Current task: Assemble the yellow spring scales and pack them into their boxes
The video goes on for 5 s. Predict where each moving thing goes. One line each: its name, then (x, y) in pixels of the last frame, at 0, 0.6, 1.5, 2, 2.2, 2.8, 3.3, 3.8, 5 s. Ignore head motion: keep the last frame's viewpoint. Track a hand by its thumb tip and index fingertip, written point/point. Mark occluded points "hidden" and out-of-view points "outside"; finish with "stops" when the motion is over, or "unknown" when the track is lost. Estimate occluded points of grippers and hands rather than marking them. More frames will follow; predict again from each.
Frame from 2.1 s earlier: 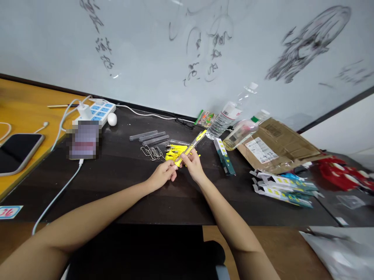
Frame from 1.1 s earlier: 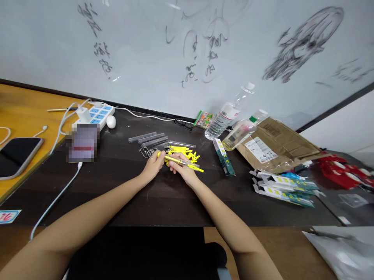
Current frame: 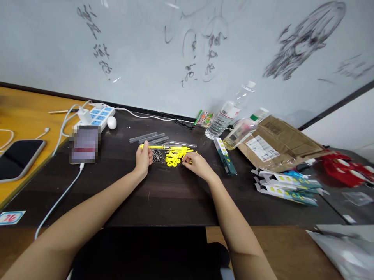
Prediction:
yellow spring scale rod with metal spring: (164, 148) (164, 148) (166, 149) (165, 148) (167, 149) (167, 149) (167, 150) (168, 150) (172, 150)
left hand: (149, 141)/(146, 151) (149, 140)/(147, 150) (150, 141)/(148, 151) (150, 141)/(148, 151) (151, 142)/(150, 151) (151, 141)/(150, 151) (153, 143)/(151, 152) (154, 143)/(151, 152) (163, 150)/(159, 152)
right hand: (184, 163)/(183, 162) (185, 162)/(185, 159) (187, 169)/(186, 167) (186, 159)/(188, 159) (191, 151)/(195, 151) (191, 150)/(195, 151) (190, 152)/(193, 151) (188, 153)/(191, 152) (191, 150)/(195, 151)

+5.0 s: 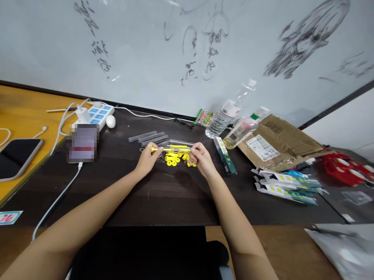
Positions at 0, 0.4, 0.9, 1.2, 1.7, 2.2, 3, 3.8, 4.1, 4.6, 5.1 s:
left hand: (163, 149)/(158, 152) (159, 146)/(156, 151) (156, 143)/(153, 151) (156, 144)/(154, 151) (155, 144)/(153, 151) (157, 145)/(154, 151) stops
right hand: (191, 149)/(195, 150) (197, 145)/(193, 148) (167, 163)/(162, 159) (168, 162)/(166, 161) (198, 144)/(200, 146) (200, 144)/(201, 146) (196, 146)/(199, 148) stops

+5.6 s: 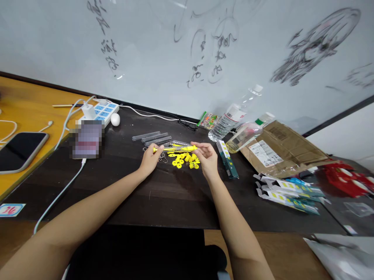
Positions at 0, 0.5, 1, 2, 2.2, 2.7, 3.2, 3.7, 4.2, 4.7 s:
left hand: (163, 146)/(159, 152) (162, 146)/(159, 151) (160, 144)/(156, 149) (156, 141)/(153, 147) stops
right hand: (195, 150)/(197, 147) (196, 149)/(196, 146) (191, 152)/(193, 148) (180, 160)/(175, 157) (179, 160)/(175, 158) (193, 149)/(193, 148) (193, 151)/(193, 148) (192, 153)/(193, 149) (193, 151)/(193, 154) (192, 155)/(194, 150)

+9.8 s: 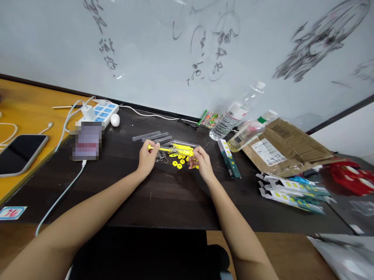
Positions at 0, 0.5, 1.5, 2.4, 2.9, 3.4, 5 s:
left hand: (158, 145)/(155, 149) (160, 145)/(153, 140) (155, 143)/(154, 148) stops
right hand: (193, 151)/(194, 156) (187, 155)/(188, 155) (191, 152)/(194, 154) (187, 157)/(190, 152) stops

